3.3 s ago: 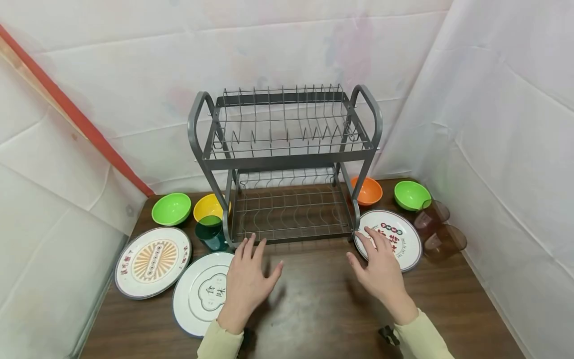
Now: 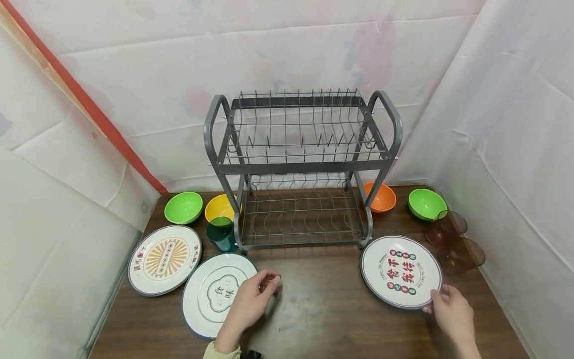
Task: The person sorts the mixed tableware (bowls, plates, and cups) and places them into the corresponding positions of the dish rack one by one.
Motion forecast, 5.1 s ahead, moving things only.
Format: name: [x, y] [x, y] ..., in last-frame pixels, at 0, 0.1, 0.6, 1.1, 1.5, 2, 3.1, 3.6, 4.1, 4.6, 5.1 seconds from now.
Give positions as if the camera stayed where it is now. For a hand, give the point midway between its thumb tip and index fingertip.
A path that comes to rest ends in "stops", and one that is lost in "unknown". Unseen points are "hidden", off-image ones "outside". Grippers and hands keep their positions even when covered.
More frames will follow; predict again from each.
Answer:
white plate with red characters and colored circles: [402, 271] [399, 276] [373, 289] [339, 289] [319, 290] [306, 283] [283, 266] [247, 235] [219, 193] [187, 119] [198, 83]
left hand: [272, 278] [271, 277] [272, 273] [276, 272] [278, 275] [266, 264] [239, 244] [196, 225] [158, 188] [120, 123] [148, 80]
right hand: [435, 289] [434, 292] [407, 298] [368, 282] [349, 278] [335, 276] [341, 272] [348, 271] [347, 275] [335, 285] [325, 292]

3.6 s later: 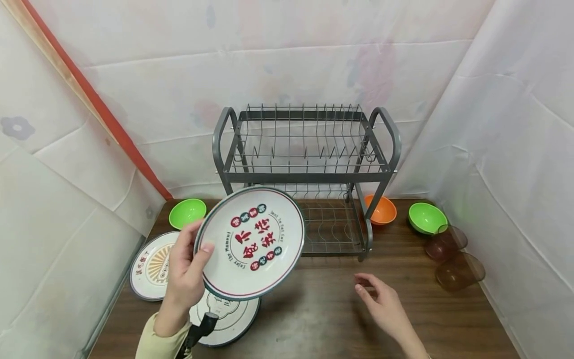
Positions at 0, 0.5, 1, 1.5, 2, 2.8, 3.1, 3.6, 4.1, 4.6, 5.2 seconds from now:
white plate with red characters and colored circles: [250, 242] [225, 201] [198, 131] [210, 98] [226, 99] [239, 107] stops
left hand: [202, 232] [169, 196] [138, 135] [165, 95] [193, 94] [214, 101] [213, 99] [216, 107] [201, 145] [193, 219] [191, 271]
right hand: [347, 282] [346, 285] [334, 295] [324, 302] [326, 301] [327, 301] [329, 301] [331, 300] [335, 300] [340, 296] [345, 295]

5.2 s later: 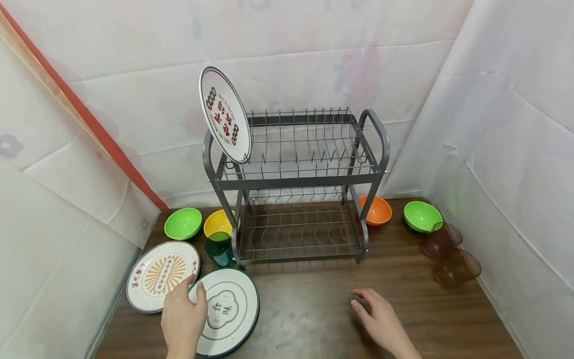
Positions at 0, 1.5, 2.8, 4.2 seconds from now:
white plate with black flower outline: [220, 310] [220, 311] [247, 319] [299, 306]
left hand: [187, 282] [174, 313] [205, 312] [259, 300]
right hand: [344, 298] [336, 302] [326, 305] [325, 297]

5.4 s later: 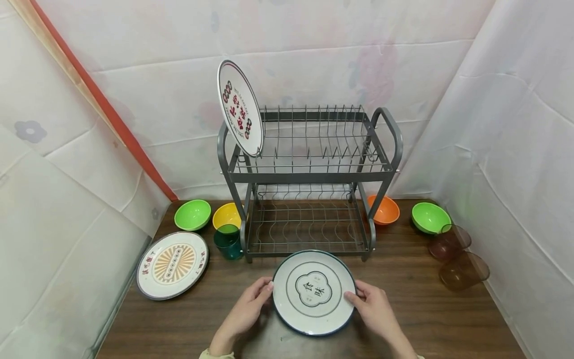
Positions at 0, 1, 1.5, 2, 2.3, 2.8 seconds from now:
white plate with black flower outline: [313, 292] [331, 282] [337, 265] [346, 244] [351, 223] [351, 170]
left hand: [266, 282] [222, 278] [221, 278] [231, 278] [237, 279] [248, 281]
right hand: [337, 290] [356, 273] [365, 252] [391, 227] [399, 201] [401, 145]

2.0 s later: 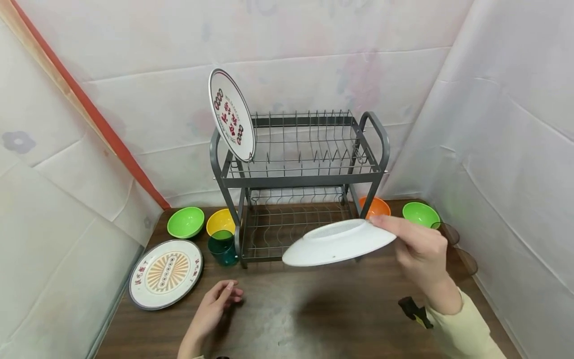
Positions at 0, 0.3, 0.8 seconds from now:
white plate with black flower outline: [339, 243] [342, 222] [340, 171]
left hand: [227, 284] [232, 284] [243, 286]
right hand: [381, 226] [387, 200] [385, 147]

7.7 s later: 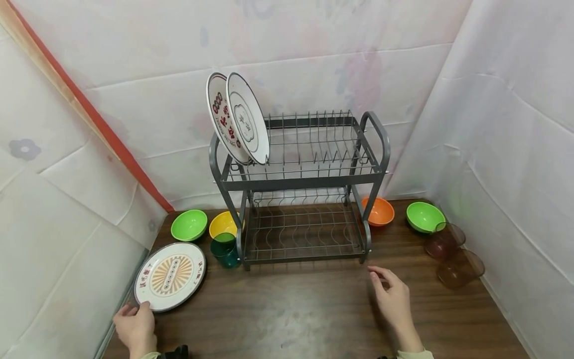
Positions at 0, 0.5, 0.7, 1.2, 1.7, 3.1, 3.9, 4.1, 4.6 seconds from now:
white plate with orange sunburst: [170, 276] [170, 276] [170, 276] [171, 281] [185, 299] [274, 314] [293, 310] [296, 310] [303, 311]
left hand: [124, 309] [125, 308] [124, 305] [121, 308] [130, 306] [232, 294] [252, 289] [256, 289] [263, 294]
right hand: [364, 271] [340, 284] [329, 291] [324, 294] [327, 290] [314, 294] [317, 298] [319, 300] [323, 305]

